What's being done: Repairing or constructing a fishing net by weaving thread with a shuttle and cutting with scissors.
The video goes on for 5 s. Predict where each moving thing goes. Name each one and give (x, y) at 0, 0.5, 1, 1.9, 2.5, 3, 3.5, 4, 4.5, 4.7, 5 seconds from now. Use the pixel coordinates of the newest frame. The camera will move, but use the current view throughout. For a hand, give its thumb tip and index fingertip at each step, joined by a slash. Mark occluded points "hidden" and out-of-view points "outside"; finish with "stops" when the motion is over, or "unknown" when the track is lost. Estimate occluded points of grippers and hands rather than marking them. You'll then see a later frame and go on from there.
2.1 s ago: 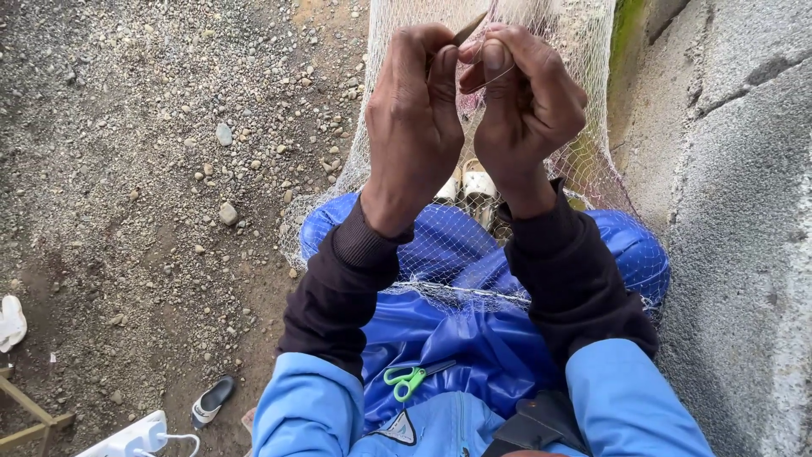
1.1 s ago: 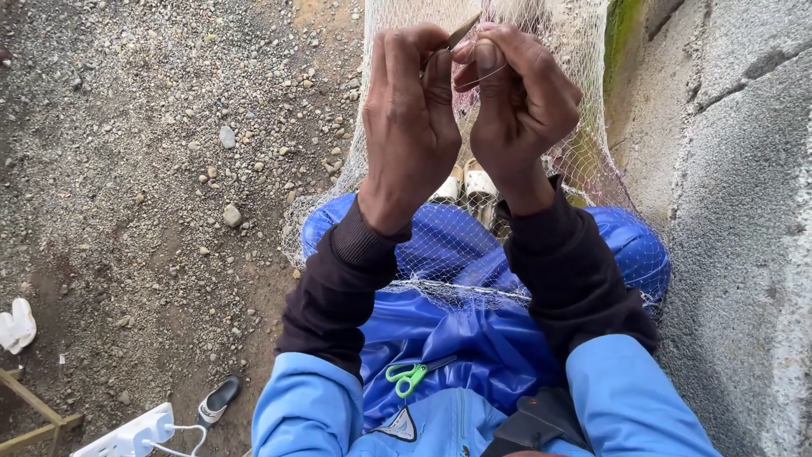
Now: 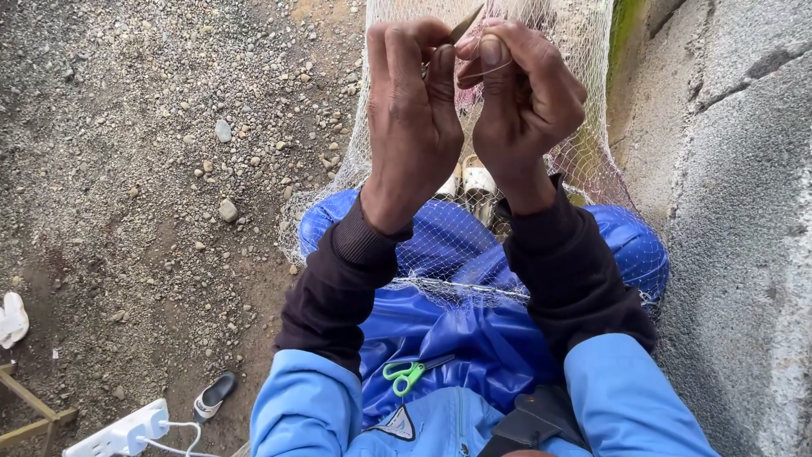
slender pointed netting shuttle with thread: (457, 33) (458, 37) (467, 23) (380, 36) (440, 24) (452, 76) (436, 197) (447, 144) hidden hidden hidden
white mesh fishing net: (472, 137) (472, 137) (476, 153) (476, 146) (473, 143) (481, 166) (472, 138) (474, 142) (473, 142) (471, 144) (456, 132)
left hand: (445, 48)/(446, 35) (446, 54)/(448, 38) (502, 24)/outside (486, 42)/(489, 35) (478, 13)/(475, 23) (514, 111)/(516, 83) (487, 192)/(504, 182) (463, 121)/(461, 77) (468, 141)/(468, 103) (463, 136)/(467, 102) (486, 147)/(493, 113)
right hand: (489, 48)/(492, 28) (491, 51)/(493, 31) (488, 47)/(496, 30) (494, 45)/(498, 27) (500, 46)/(499, 27) (481, 99)/(487, 41) (487, 49)/(490, 31) (474, 46)/(478, 29) (482, 38)/(481, 28) (484, 40)/(481, 33) (491, 42)/(493, 32)

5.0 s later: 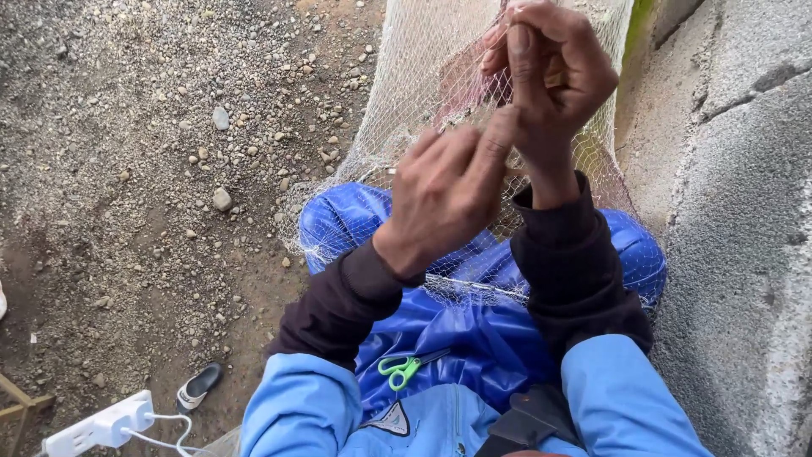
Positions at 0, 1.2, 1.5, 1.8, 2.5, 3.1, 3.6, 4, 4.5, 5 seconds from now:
slender pointed netting shuttle with thread: hidden (442, 170) (457, 106) (473, 35) (494, 23) (584, 52) (527, 31) (473, 14) (476, 19) (452, 37)
white mesh fishing net: (472, 121) (494, 141) (480, 132) (486, 130) (501, 152) (486, 215) (500, 177) (485, 130) (483, 130) (489, 144)
left hand: (499, 138)/(509, 103) (488, 140)/(498, 92) (453, 99)/(443, 24) (465, 51)/(482, 5) (503, 43)/outside (614, 81)/(626, 20) (594, 41)/(611, 22) (500, 20)/(516, 14) (494, 11)/(510, 11) (513, 58)/(508, 65)
right hand: (513, 30)/(517, 20) (521, 45)/(521, 28) (529, 35)/(520, 18) (529, 40)/(521, 20) (512, 49)/(514, 30) (510, 60)/(507, 56) (521, 57)/(520, 63) (521, 44)/(519, 23) (521, 43)/(517, 25) (513, 48)/(508, 28)

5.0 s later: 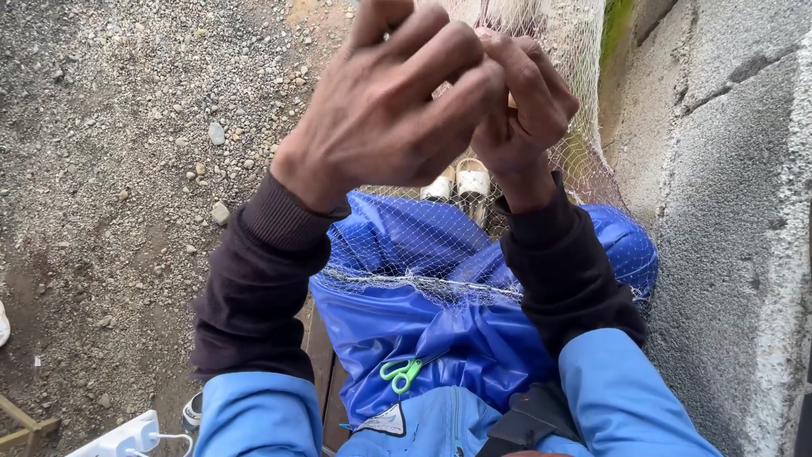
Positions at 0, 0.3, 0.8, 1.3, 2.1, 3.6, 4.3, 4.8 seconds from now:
slender pointed netting shuttle with thread: (425, 53) (425, 50) (434, 80) (409, 153) (398, 184) (377, 19) (435, 34) (424, 105)
white mesh fishing net: (469, 152) (464, 140) (470, 171) (471, 142) (472, 137) (464, 141) (467, 150) (467, 230)
left hand: (485, 71)/(481, 78) (460, 37)/(458, 44) (518, 114)/(546, 98) (452, 117)/(469, 80) (465, 150)/(467, 115) (463, 31)/outside (512, 53)/(525, 21) (536, 105)/(550, 121)
right hand: (487, 60)/(481, 42) (485, 56)/(480, 41) (478, 84)/(484, 54) (483, 46)/(482, 35) (477, 47)/(477, 31) (520, 66)/(494, 41) (536, 60)/(498, 59) (516, 65)/(489, 43)

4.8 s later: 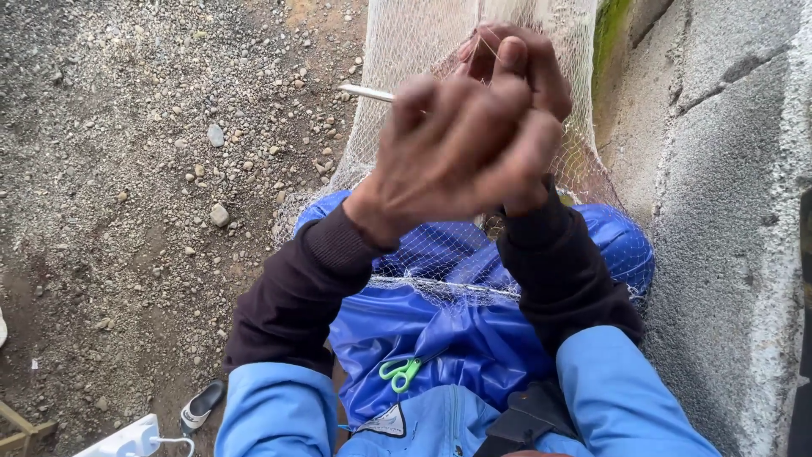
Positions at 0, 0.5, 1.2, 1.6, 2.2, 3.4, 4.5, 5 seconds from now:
slender pointed netting shuttle with thread: (419, 104) hidden hidden hidden (452, 192) (439, 177) (429, 182) (424, 172)
white mesh fishing net: (463, 228) (459, 140) (456, 141) (464, 141) (449, 136) (420, 138) (428, 140) (433, 138)
left hand: (530, 104)/(544, 119) (462, 38)/(479, 44) (442, 67)/(490, 16) (451, 88)/(479, 31) (509, 207)/(531, 184) (427, 196)/(441, 172) (425, 199)/(427, 178) (428, 187)/(436, 175)
right hand: (511, 64)/(484, 42) (484, 51)/(481, 34) (466, 47)/(470, 41) (484, 46)/(492, 22) (472, 61)/(463, 73) (489, 59)/(470, 62) (476, 58)/(460, 67) (457, 68)/(435, 64)

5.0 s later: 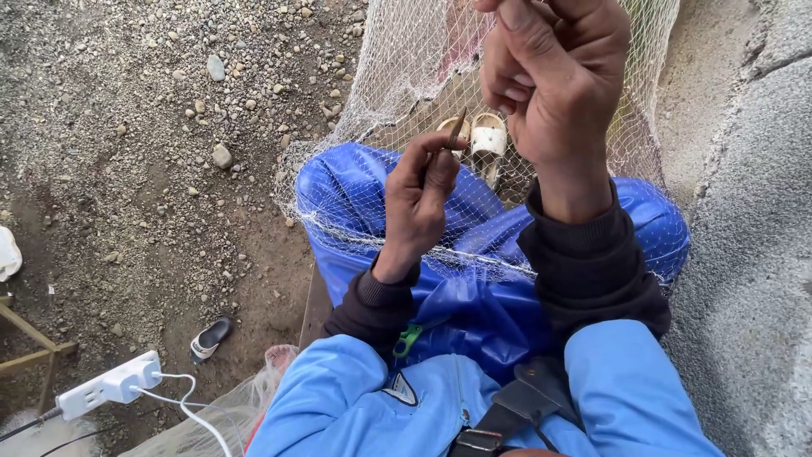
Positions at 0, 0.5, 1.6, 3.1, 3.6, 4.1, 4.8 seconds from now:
slender pointed netting shuttle with thread: (450, 138) (448, 148) (370, 147) hidden hidden outside (516, 9)
white mesh fishing net: (472, 104) (470, 107) (471, 109) (493, 108) (508, 102) stops
left hand: (454, 157)/(464, 143) (468, 153)/(452, 172) (385, 147)/(387, 141) unknown
right hand: (516, 9)/(486, 3) (496, 19)/(474, 21) (523, 8)/(494, 8) (501, 45)/(496, 52) (508, 58)/(506, 57) (527, 35)/(521, 37) outside

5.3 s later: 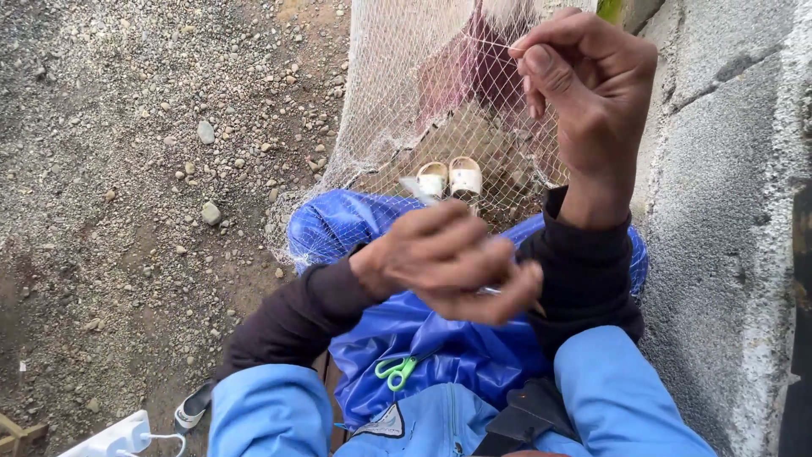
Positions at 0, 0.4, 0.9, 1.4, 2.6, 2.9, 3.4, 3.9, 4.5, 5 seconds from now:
slender pointed netting shuttle with thread: (469, 244) (464, 220) (478, 304) (452, 322) (440, 235) (437, 213) (457, 244) (449, 240) (441, 235) hidden
white mesh fishing net: (461, 137) (463, 133) (466, 136) (466, 136) (470, 141) (466, 138) (453, 131) (439, 114) (449, 89) (441, 93)
left hand: (519, 247)/(538, 270) (469, 227)/(481, 181) (507, 280)/(531, 252) (491, 298)/(517, 266) (451, 138)/(494, 78) (487, 210)/(508, 171) (493, 240)/(513, 218) (462, 229)/(464, 188) (469, 231)/(483, 218) (468, 210)/(480, 189)
right hand: (527, 48)/(525, 50) (503, 44)/(498, 23) (469, 54)/(480, 36) (473, 36)/(497, 30) (487, 30)/(496, 41) (484, 32)/(488, 28) (476, 25)/(481, 19) (479, 11)/(478, 14) outside/(479, 1) outside

